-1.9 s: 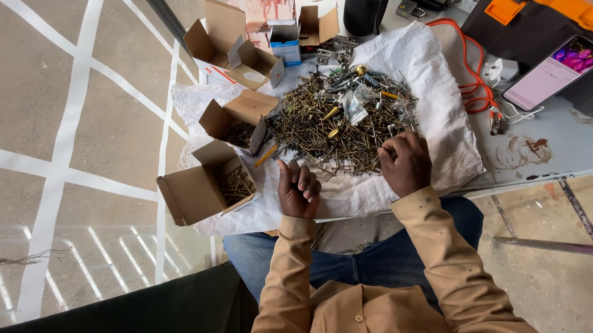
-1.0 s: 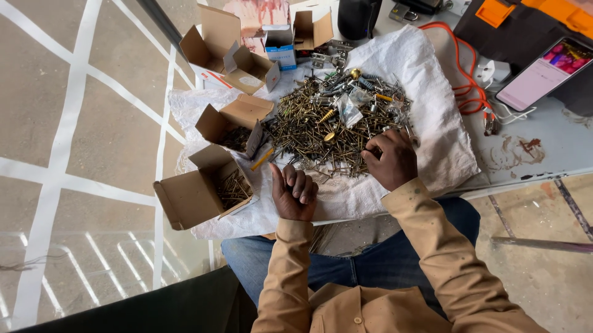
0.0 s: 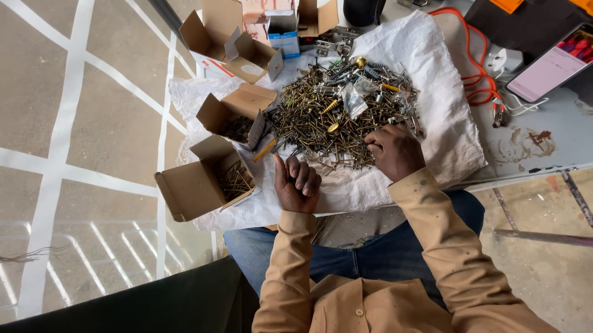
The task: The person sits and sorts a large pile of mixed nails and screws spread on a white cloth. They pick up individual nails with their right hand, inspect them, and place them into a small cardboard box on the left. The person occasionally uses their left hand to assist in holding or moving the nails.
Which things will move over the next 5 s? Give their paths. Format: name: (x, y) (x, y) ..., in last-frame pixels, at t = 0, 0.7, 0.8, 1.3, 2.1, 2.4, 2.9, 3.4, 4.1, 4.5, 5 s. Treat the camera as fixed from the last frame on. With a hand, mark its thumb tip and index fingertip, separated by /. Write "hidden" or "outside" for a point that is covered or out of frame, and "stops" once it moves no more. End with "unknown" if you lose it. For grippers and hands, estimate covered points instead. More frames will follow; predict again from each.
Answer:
handful of black screws: (296, 183) (294, 183) (296, 182) (296, 184) (295, 176) (297, 175) (343, 164) (342, 157) (226, 116) hidden hidden
left hand: (274, 158)/(292, 175) (275, 156)/(293, 175) (275, 156)/(294, 175) (275, 159)/(294, 176) (270, 162)/(293, 146) (273, 161)/(294, 150) (331, 148)/(350, 145) (301, 163)/(299, 143) (280, 157)/(263, 152) (289, 163)/(281, 153) (304, 152)/(302, 156)
right hand: (371, 148)/(368, 141) (373, 137)/(373, 132) (364, 140)/(366, 138) (360, 148)/(363, 146) (301, 167)/(302, 163) (320, 160)/(322, 159) (332, 139)/(319, 147) (340, 136)/(327, 146) (208, 115)/(217, 113) (205, 141)/(199, 122) (402, 138)/(402, 138)

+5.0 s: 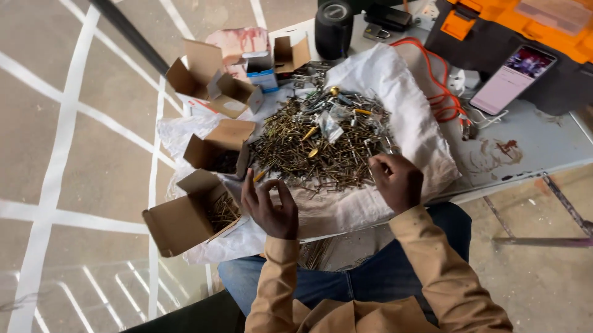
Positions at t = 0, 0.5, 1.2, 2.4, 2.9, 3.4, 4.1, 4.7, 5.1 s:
left hand: (278, 181)/(276, 185) (373, 158)/(371, 143) (321, 149)/(316, 149) (300, 178)/(302, 179) (304, 181)/(301, 180) (315, 190)/(312, 186) (313, 190)/(311, 196) (291, 185)/(294, 180) (277, 183)/(274, 169)
right hand: (372, 160)/(373, 159) (381, 155)/(383, 152) (381, 160)/(383, 159) (346, 146)/(347, 142) (372, 149)/(371, 146) (322, 184)/(319, 182) (312, 197)/(311, 190) (329, 162)/(333, 157) (332, 166)/(336, 159)

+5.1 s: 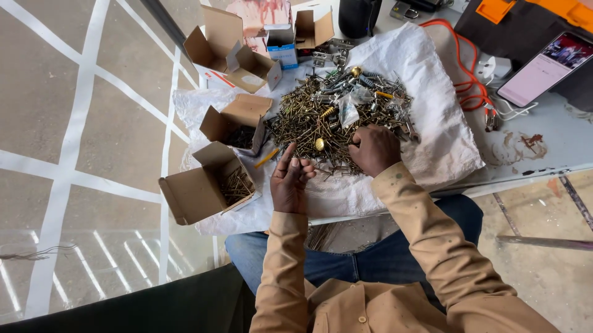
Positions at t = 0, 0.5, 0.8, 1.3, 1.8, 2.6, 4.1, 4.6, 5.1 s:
small bunch of dark screws: hidden (315, 165) (313, 161) (311, 169) (310, 179) (313, 173) (306, 181) (306, 180) (311, 175)
left hand: (296, 161)/(294, 147) (300, 159)/(316, 151) (300, 156)/(317, 143) (298, 162)/(313, 152) (294, 162)/(307, 169) (293, 160)/(313, 158) (284, 162)/(307, 172) (286, 159)/(307, 170) (287, 160)/(313, 156)
right hand: (351, 148)/(356, 142) (355, 136)/(352, 139) (339, 144)/(335, 145) (335, 126)/(332, 120) (332, 142)/(332, 136) (318, 151)/(320, 153) (319, 137)/(317, 130) (354, 138)/(353, 136) (340, 148)/(331, 134)

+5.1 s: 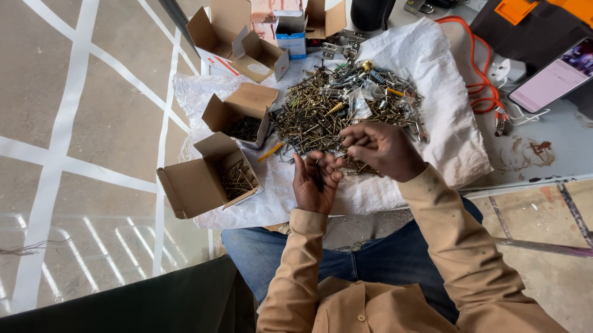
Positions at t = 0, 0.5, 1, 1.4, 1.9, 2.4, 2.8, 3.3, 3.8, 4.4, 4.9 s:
left hand: (293, 156)/(320, 154) (295, 155)/(323, 148) (311, 157)/(320, 152) (307, 155)/(321, 151) (300, 157)/(322, 151) (291, 161)/(319, 155) (293, 158)/(319, 151) (291, 159)/(316, 165) (292, 158)/(318, 162) (322, 159)/(326, 158) (338, 166)/(333, 161)
right hand: (351, 148)/(343, 132) (324, 166)/(311, 143) (351, 147)/(351, 140) (358, 131)/(364, 130) (338, 135)/(345, 135) (365, 146)/(368, 149) (332, 156)/(330, 154) (337, 143)/(338, 138) (355, 127)/(352, 127) (329, 154)/(327, 154) (337, 164)/(342, 159)

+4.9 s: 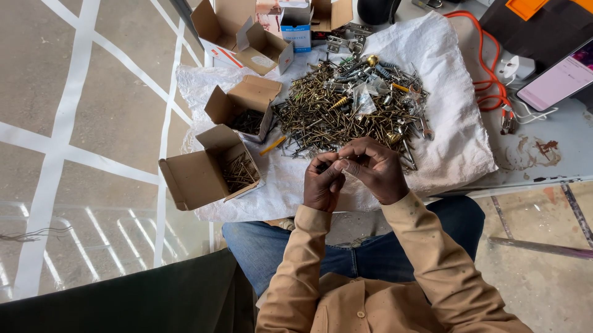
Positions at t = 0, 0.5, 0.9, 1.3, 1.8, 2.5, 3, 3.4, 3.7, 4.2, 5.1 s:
small bunch of dark screws: (324, 170) (324, 169) (320, 173) (327, 181) (356, 179) (342, 153) (235, 109) hidden hidden hidden hidden
left hand: (341, 163)/(336, 157) (342, 164)/(336, 156) (287, 158)/(324, 143) (304, 163)/(322, 140) (361, 160)/(364, 159) (301, 160)/(301, 169) (311, 165)/(308, 173) (311, 166)/(308, 174) (319, 168)/(315, 176) (321, 184)/(322, 194) (349, 160)/(345, 159)
right hand: (340, 160)/(345, 155) (345, 163)/(347, 159) (355, 157)/(356, 152) (338, 175)/(339, 168) (340, 174)/(346, 168) (324, 125)/(333, 151) (217, 111)/(226, 108) (221, 108)/(222, 108) (320, 133)/(320, 131) (325, 150)/(324, 144) (384, 163)/(386, 166)

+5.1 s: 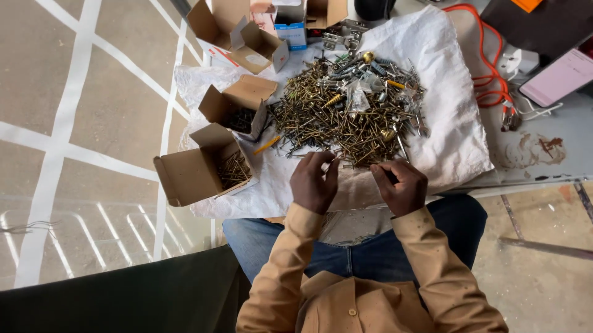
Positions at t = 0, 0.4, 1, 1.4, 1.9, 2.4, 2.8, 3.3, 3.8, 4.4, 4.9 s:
left hand: (338, 159)/(334, 158) (354, 139)/(351, 130) (351, 126)/(347, 123) (351, 133)/(342, 131) (359, 132)/(349, 127) (359, 135)/(351, 131) (335, 137)/(328, 136) (340, 161)/(332, 163) (344, 179)/(337, 184) (339, 179)/(333, 182) (341, 173)/(336, 171)
right hand: (373, 162)/(376, 166) (379, 163)/(382, 167) (377, 164)/(381, 168) (377, 164)/(382, 171) (376, 165)/(382, 170) (377, 165)/(382, 172) (378, 166)/(382, 172) (390, 165)/(391, 162) (380, 155)/(371, 153) (381, 152)/(378, 149) (368, 152)/(373, 147)

